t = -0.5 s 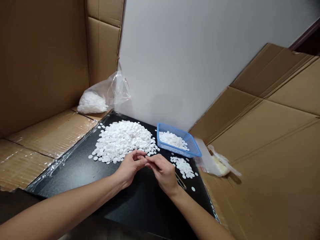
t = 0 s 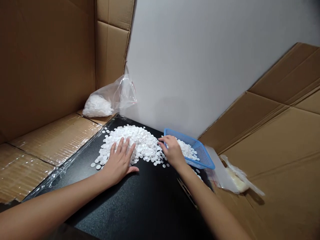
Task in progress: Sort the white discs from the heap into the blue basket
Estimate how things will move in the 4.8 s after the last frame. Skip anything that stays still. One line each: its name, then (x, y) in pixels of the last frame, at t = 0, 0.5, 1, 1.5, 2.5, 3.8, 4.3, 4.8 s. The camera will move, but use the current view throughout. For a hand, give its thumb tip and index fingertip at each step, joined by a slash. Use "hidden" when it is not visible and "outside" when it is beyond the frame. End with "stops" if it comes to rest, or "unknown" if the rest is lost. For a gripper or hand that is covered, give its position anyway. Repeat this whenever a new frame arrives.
batch of white discs: hidden (134, 142) (138, 161) (145, 184) (148, 177) stops
left hand: (136, 169)/(135, 145) (141, 161)/(137, 135) (147, 184)/(148, 153) (147, 201)/(149, 169) outside (147, 203)/(151, 199) (144, 196)/(146, 193) (143, 197)/(144, 196)
right hand: (159, 141)/(157, 140) (131, 140)/(132, 132) (132, 168)/(133, 161) (147, 195)/(145, 176) (173, 176)/(168, 182) (159, 220)/(165, 223) (161, 206)/(165, 207) (194, 174)/(197, 179)

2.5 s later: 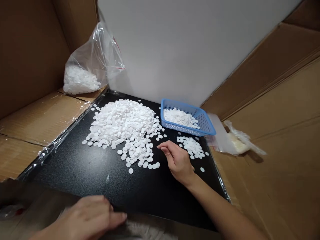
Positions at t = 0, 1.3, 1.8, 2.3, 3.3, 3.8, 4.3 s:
left hand: (113, 210)/(131, 207) (137, 172)/(141, 169) (132, 167)/(135, 164) (131, 168)/(133, 167) (135, 172)/(143, 173) (129, 171)/(136, 170) unknown
right hand: (162, 147)/(157, 153) (149, 184)/(154, 186) (152, 173)/(155, 173) (187, 142)/(189, 146) (157, 175)/(159, 178) (149, 171)/(148, 173) (152, 166)/(150, 168)

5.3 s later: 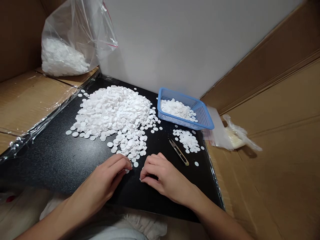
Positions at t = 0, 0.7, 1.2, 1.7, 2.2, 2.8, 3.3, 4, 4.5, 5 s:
white disc: (127, 171) (133, 178) stops
left hand: (124, 169)/(131, 175) (125, 170)/(132, 172) (124, 169)/(130, 172) (123, 168)/(131, 170) (127, 174)/(135, 179) (123, 163)/(124, 167) (127, 172)/(129, 171) (125, 161)/(130, 161) (124, 165)/(126, 169) (117, 165)/(120, 170)
right hand: (142, 177)/(142, 180) (144, 172)/(147, 172) (147, 170)/(146, 169) (148, 162)/(143, 167) (146, 170)/(146, 173) (194, 140)/(184, 132) (155, 160)/(155, 161) (140, 162)/(137, 160) (141, 167)/(141, 172) (135, 164)/(134, 164)

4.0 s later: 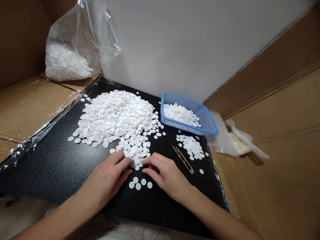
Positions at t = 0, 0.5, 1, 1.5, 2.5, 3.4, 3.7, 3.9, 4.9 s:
left hand: (129, 168)/(133, 168) (128, 173)/(130, 177) (121, 173)/(124, 178) (118, 176)/(124, 178) (110, 167)/(117, 169) (118, 190)/(138, 183) (124, 165)/(125, 167) (127, 162)/(125, 166) (124, 163)/(123, 168)
right hand: (144, 169)/(141, 167) (145, 174)/(146, 180) (139, 171)/(138, 172) (131, 175)/(129, 176) (150, 167)/(141, 167) (150, 163)/(146, 163) (144, 162)/(144, 165) (144, 160)/(146, 165) (138, 162)/(137, 164)

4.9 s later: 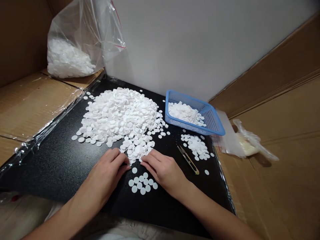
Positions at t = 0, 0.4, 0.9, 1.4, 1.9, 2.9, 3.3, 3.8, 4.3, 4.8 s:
left hand: (129, 162)/(128, 167) (129, 167)/(129, 175) (133, 170)/(131, 178) (129, 165)/(131, 169) (126, 162)/(129, 166) (110, 187)/(127, 175) (108, 189)/(129, 177) (97, 194)/(107, 195) unknown
right hand: (142, 162)/(141, 164) (145, 170)/(146, 172) (142, 170)/(141, 170) (149, 164)/(147, 170) (143, 168)/(140, 169) (154, 170)/(154, 175) (145, 170)/(145, 177) (157, 172)/(158, 179) (156, 169)/(152, 172) (155, 160)/(155, 164)

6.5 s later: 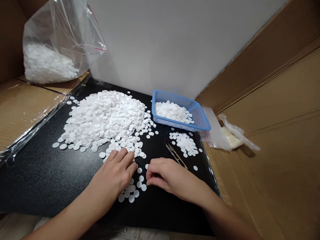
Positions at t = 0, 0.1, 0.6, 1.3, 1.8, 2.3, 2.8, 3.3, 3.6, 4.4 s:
left hand: (130, 166)/(132, 173) (131, 165)/(132, 172) (133, 167)/(134, 171) (134, 166)/(135, 170) (124, 167)/(125, 174) (109, 172)/(113, 173) (115, 169)/(116, 175) (112, 171)/(115, 175) (122, 165)/(117, 169) (123, 170)/(122, 177)
right hand: (148, 179)/(150, 181) (144, 171)/(146, 174) (146, 165)/(146, 167) (148, 164)/(144, 167) (145, 167)/(139, 172) (137, 173)/(127, 177) (134, 162)/(133, 166) (134, 174)/(133, 179) (126, 165)/(127, 166) (133, 169)/(131, 171)

